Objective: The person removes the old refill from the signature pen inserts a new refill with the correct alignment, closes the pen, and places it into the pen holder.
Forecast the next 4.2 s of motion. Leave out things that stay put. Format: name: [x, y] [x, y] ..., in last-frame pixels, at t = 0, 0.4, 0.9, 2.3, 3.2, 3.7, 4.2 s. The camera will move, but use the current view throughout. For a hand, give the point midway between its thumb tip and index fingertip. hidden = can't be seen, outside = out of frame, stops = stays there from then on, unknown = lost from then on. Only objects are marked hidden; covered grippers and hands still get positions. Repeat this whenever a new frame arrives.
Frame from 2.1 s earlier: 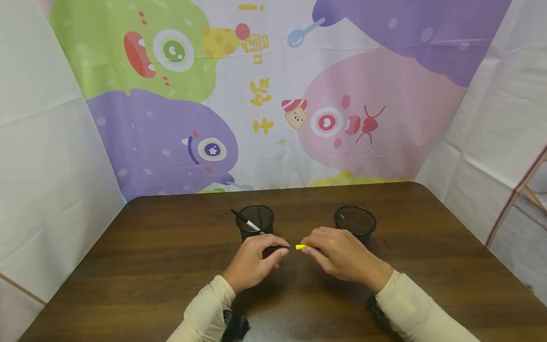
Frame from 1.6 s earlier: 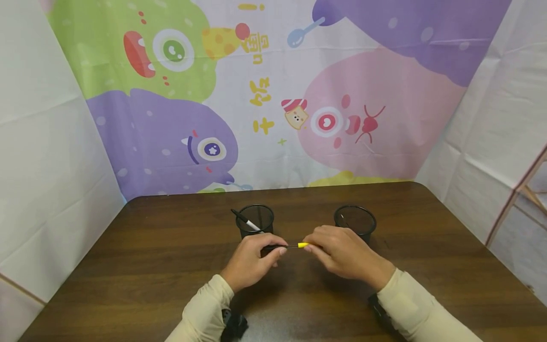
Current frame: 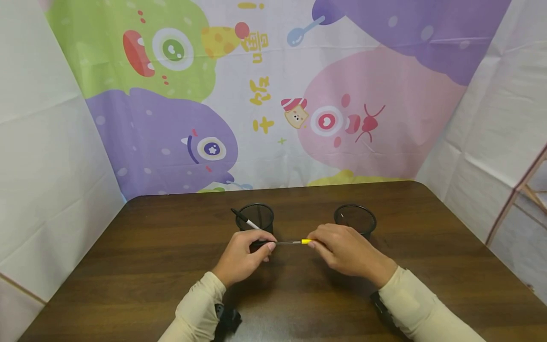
yellow pen barrel: [308, 241] [308, 244] [308, 254] [312, 270] [313, 273] [312, 276] [320, 276]
right hand: [304, 241] [303, 244] [305, 254] [310, 270] [310, 272] [307, 267] [303, 260]

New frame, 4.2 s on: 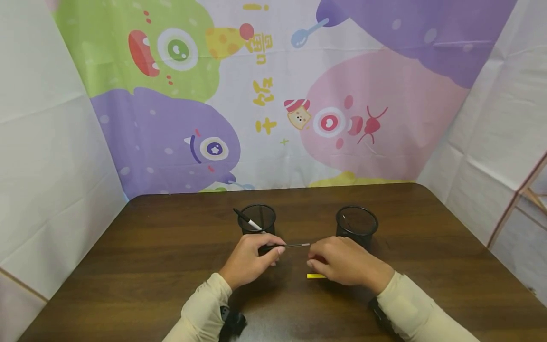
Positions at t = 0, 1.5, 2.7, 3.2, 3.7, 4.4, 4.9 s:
right hand: [305, 260] [301, 249] [302, 248] [303, 247] stops

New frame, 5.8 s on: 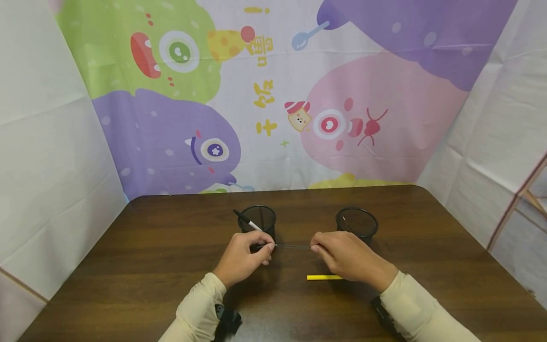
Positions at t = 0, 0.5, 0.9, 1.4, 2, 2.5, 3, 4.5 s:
black pen front section: [258, 246] [260, 247] [262, 247] [258, 246] [263, 249] [269, 250] stops
thin pen refill: [296, 245] [296, 245] [296, 247] [296, 245] [298, 251] [299, 262] [302, 267] [305, 273]
right hand: [308, 246] [307, 247] [307, 247] [308, 245] [308, 251] [312, 258] stops

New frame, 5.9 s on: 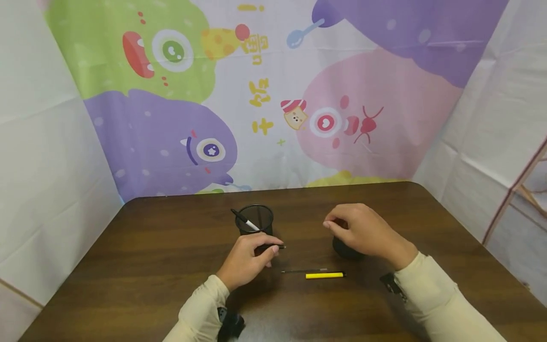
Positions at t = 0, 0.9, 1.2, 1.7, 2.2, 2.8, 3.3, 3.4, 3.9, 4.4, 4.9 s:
thin pen refill: hidden hidden hidden hidden hidden hidden [353, 233] [353, 232] [351, 224] [346, 218] [339, 214]
right hand: [320, 225] [338, 217] [337, 219] [336, 222] [337, 224] [340, 221] [337, 214] [337, 213] [334, 210] [331, 208] [323, 210]

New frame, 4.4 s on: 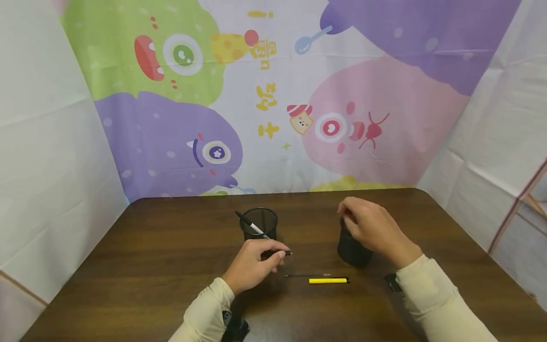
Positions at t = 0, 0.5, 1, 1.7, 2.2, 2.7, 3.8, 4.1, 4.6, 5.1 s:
thin pen refill: [351, 222] [344, 218] [336, 224] [325, 239] [321, 241] [310, 246] [304, 251] stops
right hand: [336, 213] [328, 214] [322, 220] [309, 235] [309, 238] [303, 244] [296, 249] [293, 247] stops

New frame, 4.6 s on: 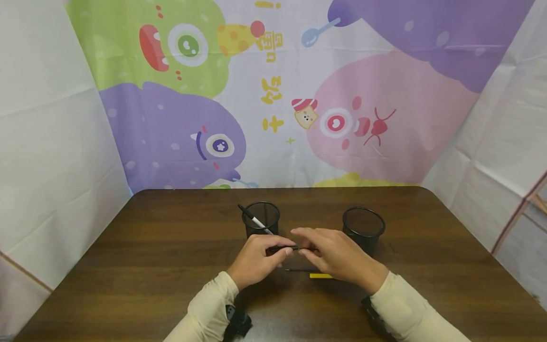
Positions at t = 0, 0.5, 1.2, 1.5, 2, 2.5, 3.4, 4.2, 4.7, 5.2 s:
black pen front section: [281, 248] [277, 246] [269, 240] [269, 240] [271, 242] [275, 245] [276, 246] [273, 244] stops
thin pen refill: [307, 248] [306, 244] [299, 238] [298, 238] [296, 240] [297, 243] [296, 246] [292, 243] stops
left hand: [291, 243] [287, 241] [279, 235] [279, 235] [281, 237] [286, 240] [287, 241] [283, 240] stops
right hand: [293, 240] [297, 239] [306, 236] [309, 236] [306, 239] [303, 241] [301, 245] [306, 247] [308, 255] [314, 263]

